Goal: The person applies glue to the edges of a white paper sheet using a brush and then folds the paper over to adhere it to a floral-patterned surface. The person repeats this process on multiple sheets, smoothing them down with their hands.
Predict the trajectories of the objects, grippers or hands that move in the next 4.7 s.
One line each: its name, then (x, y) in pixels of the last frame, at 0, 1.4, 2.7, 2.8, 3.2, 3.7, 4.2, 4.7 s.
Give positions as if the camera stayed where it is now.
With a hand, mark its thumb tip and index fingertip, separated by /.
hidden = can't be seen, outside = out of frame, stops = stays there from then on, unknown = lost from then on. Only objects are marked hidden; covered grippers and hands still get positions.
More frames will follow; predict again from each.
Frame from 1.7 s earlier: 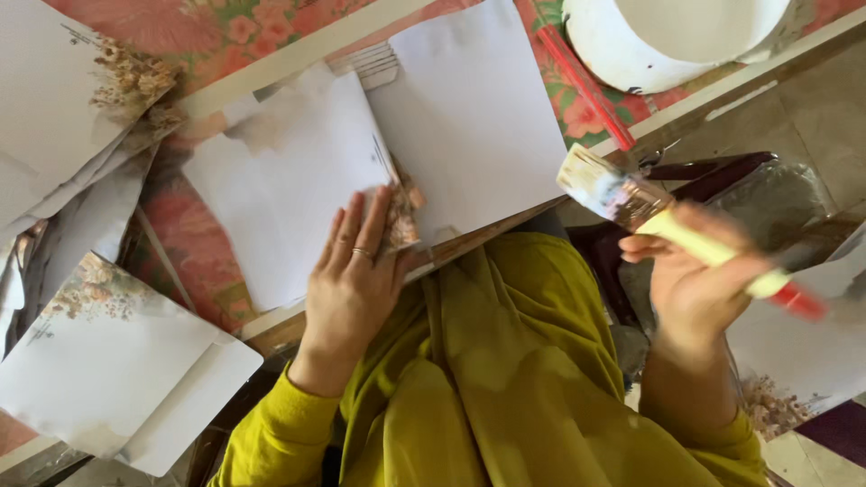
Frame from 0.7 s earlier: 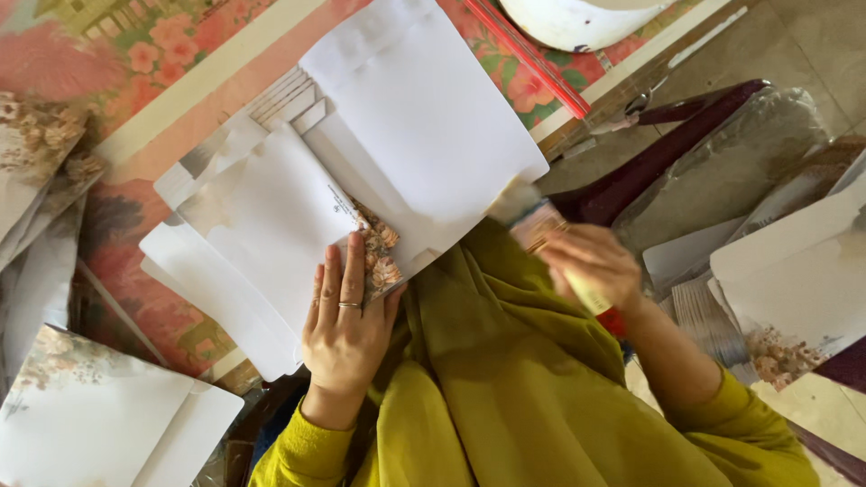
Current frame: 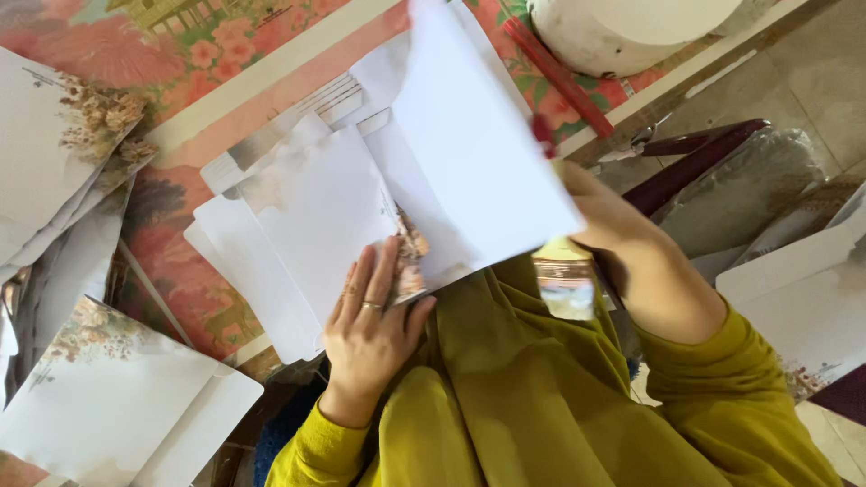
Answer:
yellow glue brush with red tip: (559, 250) (533, 293) (637, 235) (559, 238) (437, 234) (616, 226) (550, 291) (519, 292)
stack of folded floral envelopes: (311, 230) (300, 229) (279, 285) (313, 240) (277, 235) (328, 244) (299, 228) (297, 231)
white floral envelope sheet: hidden (452, 151) (339, 173) (426, 185) (381, 212) hidden hidden hidden
left hand: (438, 292)/(407, 273) (424, 277)/(401, 263) (397, 300)/(384, 271) (437, 303)/(411, 275) (319, 313)/(331, 288) (399, 337)/(415, 319) (421, 280)/(406, 260) (417, 276)/(402, 261)
right hand: (531, 200)/(496, 165) (526, 305)/(516, 302) (596, 205)/(570, 162) (520, 212)/(482, 167) (449, 249)/(423, 193) (587, 211)/(553, 165) (545, 311)/(543, 311) (527, 308)/(513, 305)

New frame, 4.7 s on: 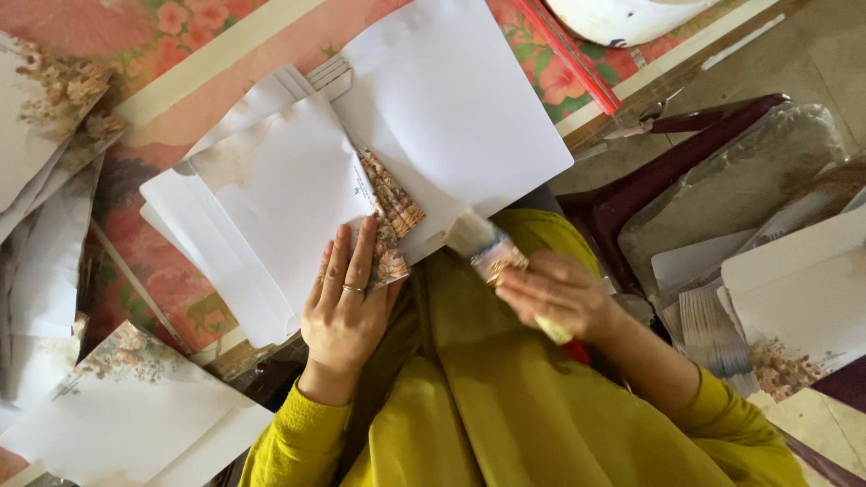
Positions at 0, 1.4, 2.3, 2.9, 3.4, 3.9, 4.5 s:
yellow glue brush with red tip: (511, 277) (422, 223) (461, 93) (646, 129) (669, 155) (716, 138) (530, 285)
stack of folded floral envelopes: (271, 216) (228, 200) (302, 235) outside outside stops
white floral envelope sheet: (440, 122) (342, 194) hidden hidden hidden hidden hidden
left hand: (402, 262)/(386, 246) (275, 312)/(289, 258) (393, 295)/(390, 260) (9, 250)/outside (145, 395)/(158, 393) (94, 205)/(12, 167) (449, 241)/(441, 194)
right hand: (520, 293)/(505, 290) (448, 222)/(424, 187) (395, 78)/(382, 62) (637, 40)/(606, 23) (698, 59)/(665, 43) (858, 148)/(765, 123) (528, 298)/(525, 289)

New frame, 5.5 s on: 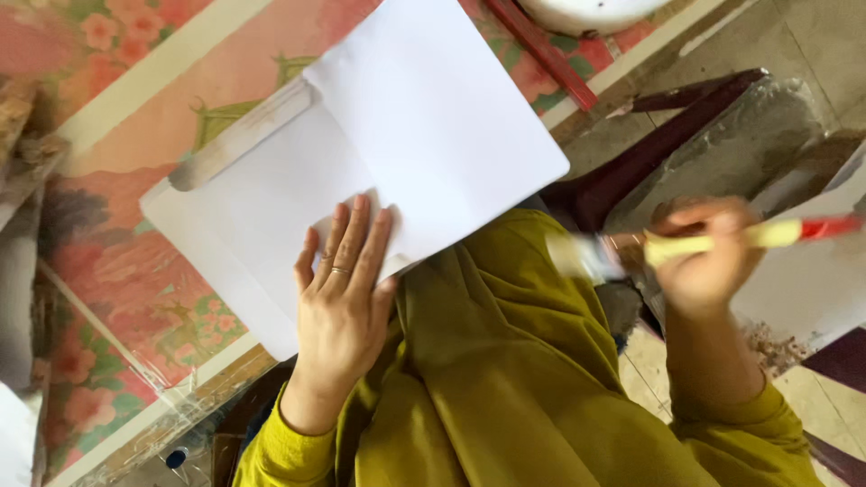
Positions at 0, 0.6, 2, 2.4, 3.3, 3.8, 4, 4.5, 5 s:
yellow glue brush with red tip: (677, 248) (493, 225) (399, 113) (572, 152) (579, 265) (594, 259) (639, 244) (542, 242) (390, 223)
white floral envelope sheet: (359, 169) (321, 199) (299, 212) (312, 237) (258, 245) (258, 241) (253, 237) (236, 255) (227, 239)
white floral envelope sheet: hidden (409, 136) (409, 136) (409, 136) (409, 136) (409, 136) (409, 136) (268, 100) (330, 205)
left hand: (387, 276)/(381, 215) (417, 278)/(411, 239) (296, 272)/(310, 245) (353, 308)/(397, 283) (387, 288)/(363, 266) (385, 285)/(368, 268) (380, 287)/(366, 264) (337, 306)/(331, 294) (291, 317)/(295, 306)
right hand: (708, 224)/(682, 231) (446, 210)/(430, 193) (322, 93)/(312, 92) (563, 36)/(525, 35) (565, 289)/(557, 286) (576, 251)/(572, 252) (636, 239)/(623, 232) (502, 206)/(462, 171) (409, 238)/(381, 183)

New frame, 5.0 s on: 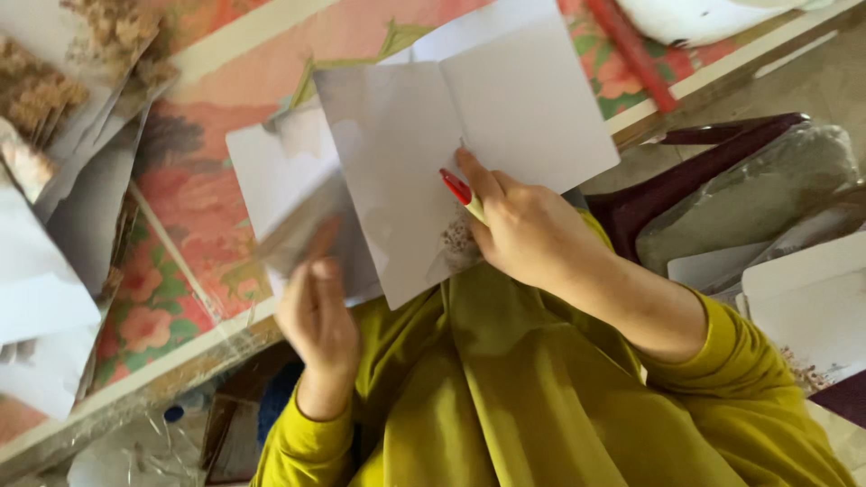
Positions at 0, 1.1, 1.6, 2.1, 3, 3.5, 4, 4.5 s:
yellow glue brush with red tip: (463, 196) (557, 65) (581, 270) (542, 281) (586, 205) (484, 208) (561, 161) outside
white floral envelope sheet: (291, 196) (352, 176) (306, 205) (316, 185) (342, 186) (246, 153) (378, 176) (377, 181)
white floral envelope sheet: (399, 176) hidden (345, 94) (340, 85) (386, 94) hidden hidden hidden
white floral envelope sheet: (521, 101) (521, 101) (521, 101) (521, 101) (526, 133) (400, 165) (484, 102) (510, 125)
left hand: (347, 277)/(349, 268) (398, 298)/(406, 290) (447, 253)/(415, 233) (454, 252)/(416, 236) (470, 260)/(441, 265) (305, 265)/(292, 242) (458, 268)/(467, 255) (464, 247)/(482, 229)
right hand: (478, 213)/(462, 157) (494, 19)/(474, 16) (571, 287)/(567, 287) (555, 296)/(542, 289) (546, 176)/(527, 147) (492, 226)/(478, 154) (506, 134)/(468, 119) outside

